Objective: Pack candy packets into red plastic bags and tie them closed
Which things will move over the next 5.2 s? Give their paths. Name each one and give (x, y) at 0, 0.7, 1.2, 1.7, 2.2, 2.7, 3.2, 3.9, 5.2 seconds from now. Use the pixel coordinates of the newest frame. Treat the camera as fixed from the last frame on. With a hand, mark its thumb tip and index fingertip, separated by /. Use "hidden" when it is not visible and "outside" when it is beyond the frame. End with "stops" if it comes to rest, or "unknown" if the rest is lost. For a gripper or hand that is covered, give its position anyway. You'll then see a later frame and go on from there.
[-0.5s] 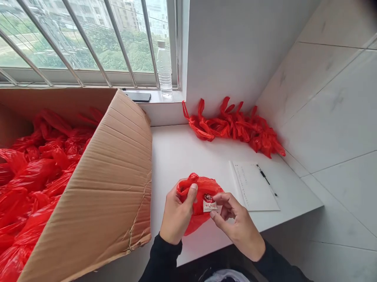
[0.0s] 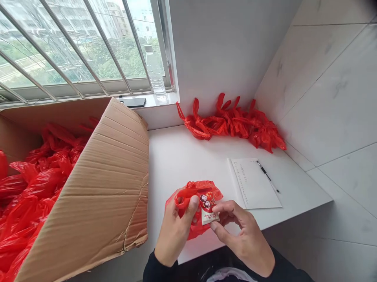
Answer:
red plastic bag: (193, 205) (194, 209) (196, 210) (195, 209) (193, 211) (195, 210) (197, 208) (199, 212) (199, 221)
red and white candy packet: (208, 208) (212, 198) (192, 211) hidden hidden hidden hidden hidden hidden
left hand: (199, 196)/(200, 197) (190, 198)/(193, 207) (185, 203)/(191, 203) (182, 222)/(188, 211) (172, 220)/(178, 207) (179, 214)/(186, 209) (180, 208)/(185, 205) (200, 189)/(195, 204) (189, 209)/(195, 211)
right hand: (214, 225)/(213, 215) (214, 204)/(218, 199) (205, 207)/(204, 211) (209, 204)/(209, 213) (206, 205)/(205, 213) (208, 205)/(205, 211) (208, 195)/(207, 185) (195, 186)/(184, 173) (193, 201)/(191, 203)

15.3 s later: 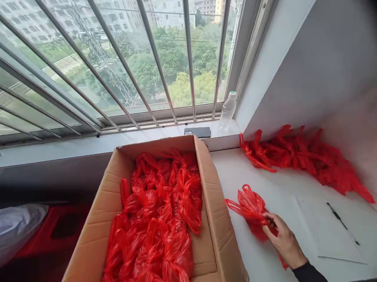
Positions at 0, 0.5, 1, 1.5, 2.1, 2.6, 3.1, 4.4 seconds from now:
red plastic bag of candy: (257, 221) (259, 218) (288, 248) (285, 244) (290, 245) (299, 254) (306, 246) (307, 251)
knotted red plastic bag: (252, 202) (259, 201) (326, 246) (336, 243) (334, 239) stops
right hand: (266, 225)/(264, 217) (270, 223)/(266, 216) (310, 248)/(303, 232) (320, 224)/(312, 222) (311, 259)/(301, 250) (314, 250)/(309, 250) (317, 238)/(312, 237) (316, 251)/(312, 238)

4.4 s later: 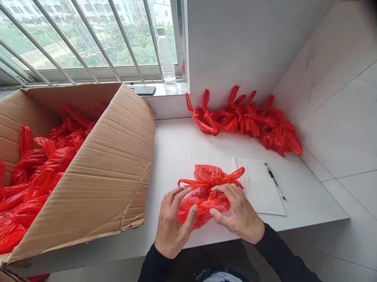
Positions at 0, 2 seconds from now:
red plastic bag of candy: (203, 207) (203, 224)
left hand: (189, 206)/(189, 194) (192, 234)/(190, 224)
right hand: (217, 208)/(214, 194) (263, 246)/(269, 244)

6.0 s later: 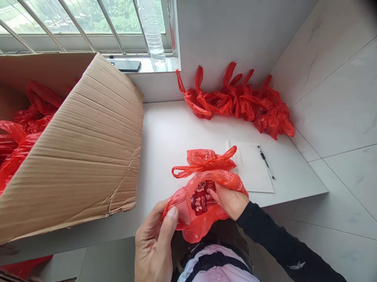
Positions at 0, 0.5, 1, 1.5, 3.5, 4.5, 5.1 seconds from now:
red plastic bag of candy: (201, 204) (205, 202) (204, 203) (202, 205) (195, 202) (196, 198) (199, 197)
left hand: (177, 210)/(183, 204) (182, 211)/(189, 211) (178, 207)/(185, 204) (175, 210)/(179, 201) (167, 208)/(169, 197) (162, 204)/(162, 197) (165, 203)/(162, 196)

